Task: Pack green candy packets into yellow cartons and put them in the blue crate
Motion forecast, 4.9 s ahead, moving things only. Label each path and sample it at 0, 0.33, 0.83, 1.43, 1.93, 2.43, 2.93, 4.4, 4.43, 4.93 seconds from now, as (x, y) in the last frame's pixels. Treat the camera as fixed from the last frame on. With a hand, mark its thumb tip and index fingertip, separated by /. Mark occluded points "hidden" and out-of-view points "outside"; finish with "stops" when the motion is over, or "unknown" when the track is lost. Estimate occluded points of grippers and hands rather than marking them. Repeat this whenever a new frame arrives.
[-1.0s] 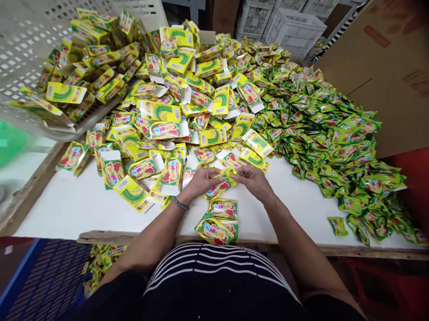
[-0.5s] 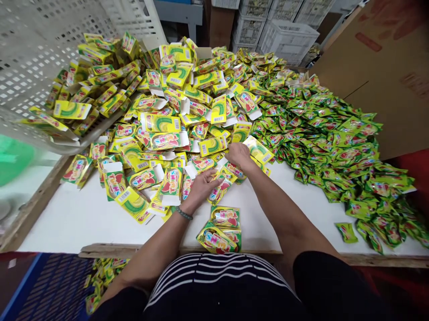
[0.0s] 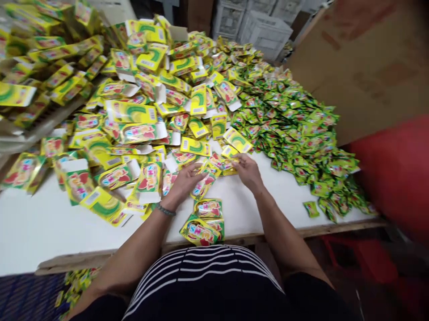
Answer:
yellow candy carton: (203, 184) (212, 184) (214, 183) (213, 188) (212, 190) (214, 187) (214, 192) (213, 205) stops
yellow candy carton: (170, 182) (170, 182) (170, 182) (170, 182) (170, 182) (170, 182) (170, 182) (170, 182) (170, 182) (194, 180)
small yellow sachet: (225, 164) (244, 180) stops
green candy packet: hidden hidden hidden (229, 172) (219, 176) hidden hidden hidden hidden hidden
left hand: (211, 174)/(207, 166) (220, 177)/(213, 168) (222, 178)/(217, 169) (221, 182)/(219, 175) (223, 184)/(219, 174) (219, 174)/(217, 171) (220, 178)/(214, 172) (226, 204)/(226, 186) (226, 205)/(227, 188) unknown
right hand: (234, 162)/(232, 159) (265, 160)/(264, 159) unknown

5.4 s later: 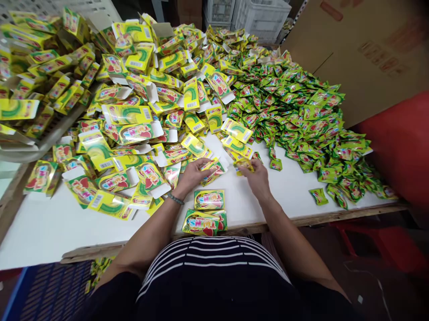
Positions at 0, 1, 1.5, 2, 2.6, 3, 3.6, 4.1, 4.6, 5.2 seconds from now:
yellow candy carton: (212, 170) (214, 168) (211, 174) (210, 173) (210, 173) (206, 174) (207, 170) (209, 175) (210, 179) (208, 180)
green candy packet: (256, 157) (257, 158) (232, 166) (225, 163) hidden hidden hidden hidden hidden hidden
left hand: (218, 170)/(213, 163) (216, 165)/(213, 163) (216, 168)/(215, 166) (214, 168)/(213, 167) (215, 168)/(212, 164) (211, 164)/(209, 160) (212, 165)/(207, 153) (213, 168)/(205, 158) (213, 169)/(212, 161) (212, 169)/(212, 163)

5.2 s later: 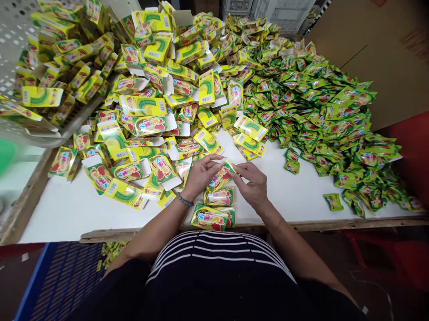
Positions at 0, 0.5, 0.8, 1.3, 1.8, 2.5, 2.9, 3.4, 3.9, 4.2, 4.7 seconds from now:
yellow candy carton: (221, 176) (223, 177) (218, 178) (220, 194) stops
yellow candy carton: hidden hidden hidden hidden (206, 142) (224, 157) (227, 169) stops
small yellow sachet: hidden hidden hidden hidden hidden (249, 146) (242, 165) (239, 163) hidden hidden hidden
green candy packet: hidden hidden hidden hidden hidden (298, 164) (298, 164) (298, 164) (286, 157) (261, 154) (239, 162)
left hand: (225, 165)/(225, 159) (227, 167)/(224, 159) (223, 164)/(218, 158) (206, 155)/(216, 146) (205, 146)/(210, 142) (225, 162)/(223, 150) (232, 167)/(227, 165) (232, 168)/(229, 163) (231, 164)/(227, 158) stops
right hand: (232, 172)/(229, 166) (232, 173)/(226, 166) (231, 174)/(228, 162) (211, 133)/(215, 135) (208, 132)/(215, 133) (252, 145)/(253, 141) (243, 162)/(239, 160) (239, 159)/(239, 153) (284, 170)/(280, 162) (260, 158)/(261, 158) (238, 164)/(239, 166)

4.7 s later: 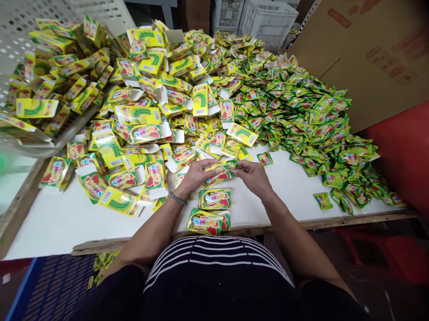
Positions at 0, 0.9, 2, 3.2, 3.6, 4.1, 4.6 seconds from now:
yellow candy carton: (219, 173) (212, 164) (214, 169) (213, 173) (213, 172) (219, 189) (212, 200)
left hand: (223, 170)/(222, 165) (212, 158)/(212, 154) (218, 164)/(215, 156) (216, 162)/(215, 155) (215, 161)/(215, 157) (232, 176)/(226, 164) (215, 208)/(211, 196)
right hand: (231, 169)/(232, 170) (220, 159)/(223, 157) (222, 161)/(222, 161) (221, 170)/(219, 163) (222, 170)/(223, 164) (230, 180)/(238, 186) (213, 220)/(225, 213)

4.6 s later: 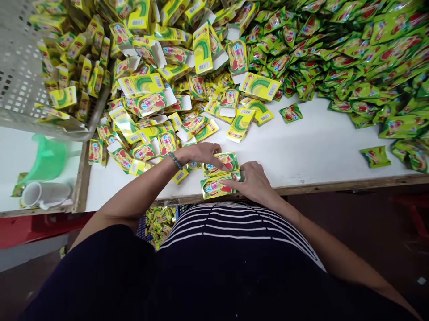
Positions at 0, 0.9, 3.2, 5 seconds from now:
stack of filled yellow cartons: (221, 180) (216, 169) hidden hidden
yellow candy carton: hidden (187, 162) (187, 162) (210, 143)
left hand: (224, 170)/(221, 160) (220, 180)/(212, 146) (111, 237)/(102, 234) (211, 134)/(211, 132)
right hand: (223, 182)/(237, 175) (227, 171)/(221, 149) (152, 210)/(149, 200) unknown

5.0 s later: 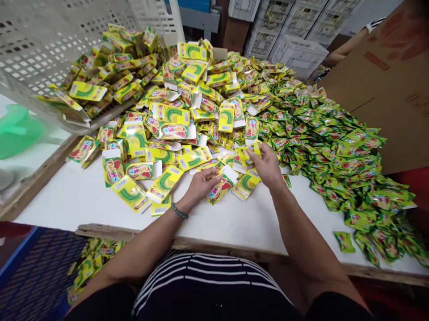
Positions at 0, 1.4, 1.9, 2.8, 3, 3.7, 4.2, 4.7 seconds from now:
yellow candy carton: (221, 185) (231, 203) (227, 207) (233, 198) (232, 197) (234, 193) (228, 197) (227, 197)
green candy packet: (286, 181) (282, 188) (247, 199) hidden hidden hidden hidden hidden
left hand: (227, 179)/(223, 175) (240, 195)/(233, 191) (239, 201)/(236, 199) (239, 189)/(233, 179) (238, 187)/(234, 177) (238, 191)/(231, 181) (235, 188)/(231, 181) (234, 186)/(231, 182)

